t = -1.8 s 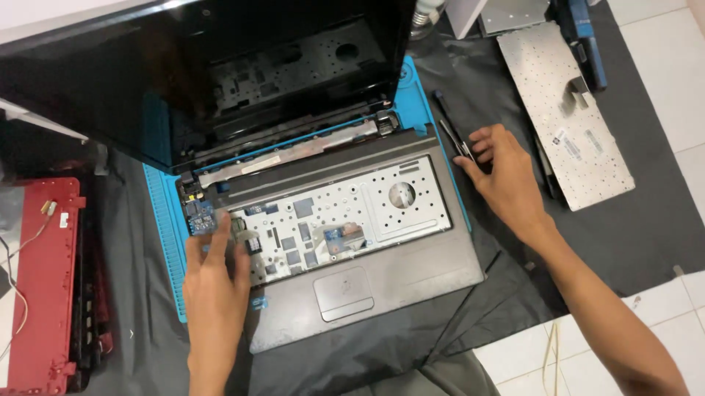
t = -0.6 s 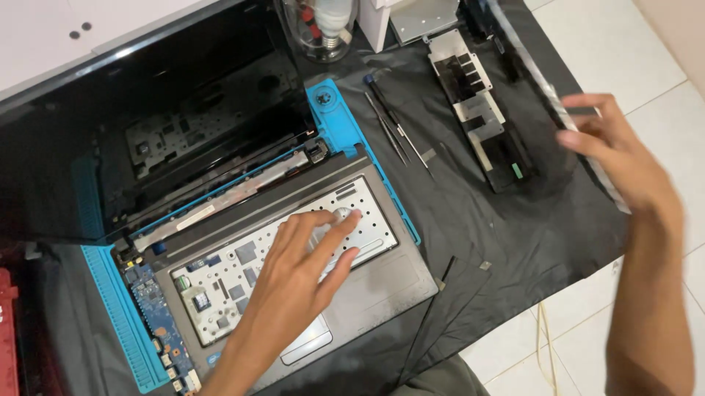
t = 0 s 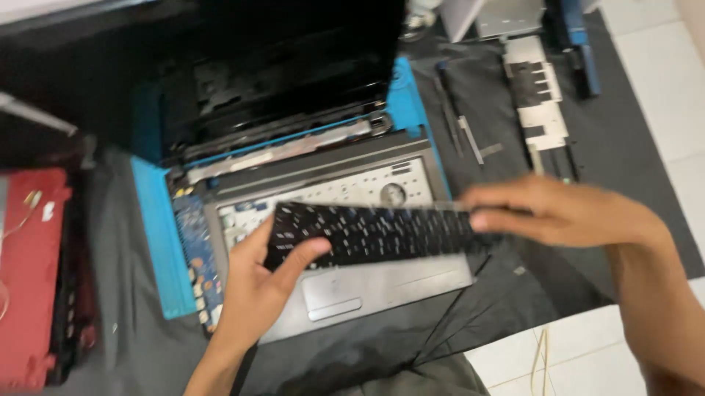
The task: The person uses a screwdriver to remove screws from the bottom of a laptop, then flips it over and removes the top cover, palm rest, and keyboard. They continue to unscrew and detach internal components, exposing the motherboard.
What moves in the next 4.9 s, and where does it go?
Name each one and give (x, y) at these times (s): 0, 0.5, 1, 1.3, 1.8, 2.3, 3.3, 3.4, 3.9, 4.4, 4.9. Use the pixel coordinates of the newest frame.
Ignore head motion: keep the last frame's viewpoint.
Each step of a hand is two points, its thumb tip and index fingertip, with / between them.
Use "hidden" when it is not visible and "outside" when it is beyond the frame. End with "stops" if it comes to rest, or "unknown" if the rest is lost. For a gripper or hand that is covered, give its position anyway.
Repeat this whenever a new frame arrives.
black laptop keyboard: (377, 233) (302, 196) (320, 216) (321, 221) (329, 216) (331, 220) (328, 224) (328, 224) (341, 239) (337, 267) (385, 297)
gray palm rest cover with touchpad: (339, 236) (339, 236) (339, 236) (339, 236) (339, 236) (339, 236) (339, 236) (347, 238) (356, 246) (353, 272) (382, 304)
left hand: (326, 249)/(321, 227) (325, 298)/(279, 262) (358, 315)/(323, 270) (354, 321)/(317, 265) (360, 317)/(321, 263) (355, 301)/(305, 251) (262, 251)/(231, 220) (235, 246)/(205, 220) (231, 237)/(218, 215) (241, 260)/(230, 231) (285, 259)/(277, 227)
right hand: (480, 235)/(453, 231) (348, 213)/(339, 146) (353, 236)/(335, 169) (350, 241)/(332, 175) (344, 243)/(341, 188) (387, 232)/(411, 174) (417, 206)/(434, 163) (436, 187)/(452, 160) (448, 176)/(447, 169) (454, 192)/(476, 161) (407, 259)/(430, 209)

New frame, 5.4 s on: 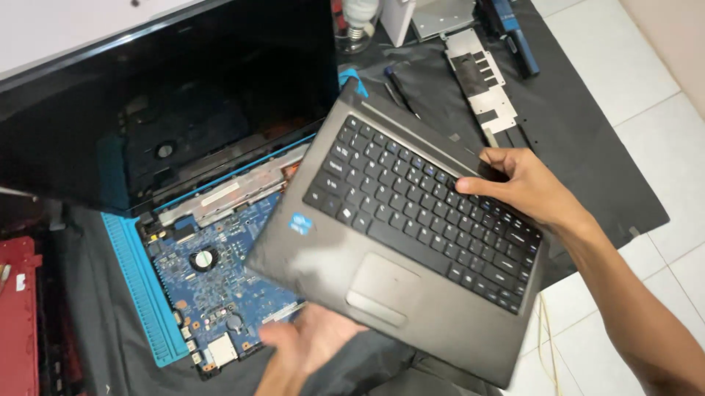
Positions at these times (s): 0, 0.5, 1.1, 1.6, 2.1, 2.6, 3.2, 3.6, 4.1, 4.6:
black laptop keyboard: (423, 213) (426, 228) (428, 226) (447, 210) (529, 163) (520, 167) (543, 179) (545, 135) (549, 120) (543, 115)
gray palm rest cover with touchpad: (408, 233) (409, 245) (411, 242) (423, 226) (499, 180) (490, 185) (516, 198) (517, 154) (519, 139) (517, 135)
black and silver access panel: (487, 97) (487, 97) (487, 97) (487, 99) (636, 109) (553, 103) (549, 97) (672, 72) (694, 123) (597, 101)
blue and black laptop battery: (510, 27) (510, 27) (510, 27) (510, 27) (510, 27) (510, 27) (507, 35) (545, 40) (557, 54) (526, 39)
left hand: (250, 309)/(337, 258) (346, 296)/(344, 282) (346, 289)/(348, 265) (362, 256)/(366, 234) (442, 186)/(442, 173) (444, 187)/(442, 174) (465, 188)/(468, 176) (476, 152)/(480, 138) (487, 129)/(477, 123) (486, 124)/(459, 106)
right hand: (460, 188)/(491, 191) (483, 218)/(464, 207) (490, 219)/(489, 212) (476, 130)/(513, 83) (641, 122)/(643, 89) (571, 58)/(551, 81) (531, 71)/(537, 74) (581, 55)/(565, 71) (601, 93)/(575, 98) (551, 66)/(547, 76)

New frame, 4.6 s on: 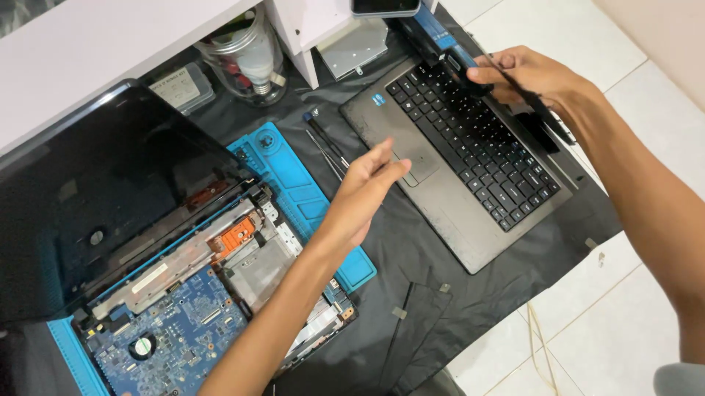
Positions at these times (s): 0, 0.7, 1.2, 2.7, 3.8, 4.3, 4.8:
black and silver access panel: (531, 99) (556, 219) (473, 96) (469, 101) stops
blue and black laptop battery: (446, 46) (425, 130) (399, 152) (382, 185) (351, 181) (364, 188) (386, 167)
clear-lidded plastic parts box: (386, 7) (386, 7) (386, 7) hidden hidden outside outside
left hand: (403, 162)/(384, 138) (412, 141)/(408, 138) (393, 171)/(387, 161) (375, 214)/(372, 190) (347, 211)/(344, 184) (358, 214)/(355, 188) (382, 201)/(378, 177)
right hand: (471, 76)/(473, 84) (473, 163)/(463, 169) (504, 51)/(504, 67) unknown

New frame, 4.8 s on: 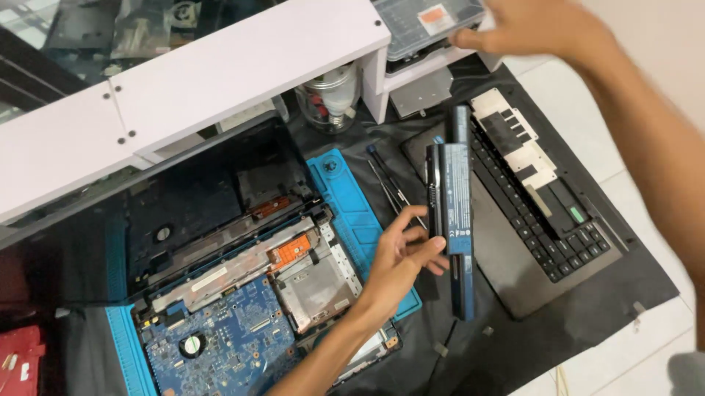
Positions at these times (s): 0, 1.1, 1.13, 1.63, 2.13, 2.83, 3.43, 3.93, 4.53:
blue-capped precision screwdriver: (392, 185) (392, 185) (392, 185) (392, 185) (392, 185) (392, 185) (392, 185) (392, 185) (416, 175)
left hand: (442, 242)/(436, 217) (487, 240)/(493, 211) (486, 240)/(492, 213) (483, 250)/(491, 229) (423, 261)/(429, 240) (146, 336)/(136, 338) (123, 350)/(116, 341) (145, 346)/(134, 333) (129, 340)/(128, 331)

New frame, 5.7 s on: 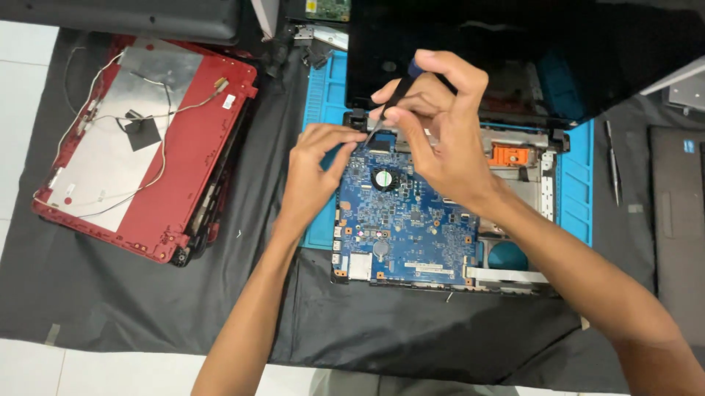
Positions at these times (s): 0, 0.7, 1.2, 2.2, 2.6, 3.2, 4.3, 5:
blue-capped precision screwdriver: (392, 101) (380, 94) (367, 115) (384, 108) (379, 106) (383, 107) (402, 108) (685, 209)
left hand: (352, 144)/(361, 133) (353, 145)/(360, 131) (349, 146)/(359, 131) (359, 158)/(361, 144) (357, 158)/(363, 145) (355, 157)/(362, 144) (368, 160)/(366, 146) (467, 204)/(469, 200)
right hand: (395, 114)/(431, 62) (381, 107)/(408, 58) (369, 104)/(383, 73) (382, 105)/(408, 71) (381, 104)/(399, 71) (383, 107)/(403, 76) (416, 95)/(433, 65) (698, 164)/outside

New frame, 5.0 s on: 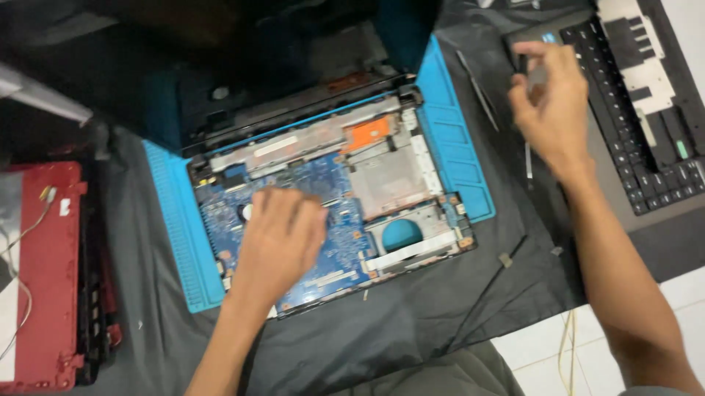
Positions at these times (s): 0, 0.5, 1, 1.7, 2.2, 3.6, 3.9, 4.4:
blue-capped precision screwdriver: (528, 121) (532, 113) (507, 105) stops
open laptop with exposed blue motherboard: (317, 189) (317, 189) (317, 189) (317, 189) (317, 189) (317, 186) (312, 205) (248, 292)
left hand: (313, 210)/(309, 207) (472, 73)/(469, 69) (444, 40)/(438, 44) (447, 217)/(446, 212) (441, 238)/(451, 227) (204, 162)/(177, 152) (195, 197)/(159, 194) (129, 338)/(93, 332)
right hand: (524, 72)/(528, 51) (517, 90)/(531, 53) (512, 90)/(528, 63) (519, 120)/(522, 118) (509, 137)/(505, 128) (411, 102)/(419, 73) (392, 108)/(406, 72) (323, 147)/(299, 135)

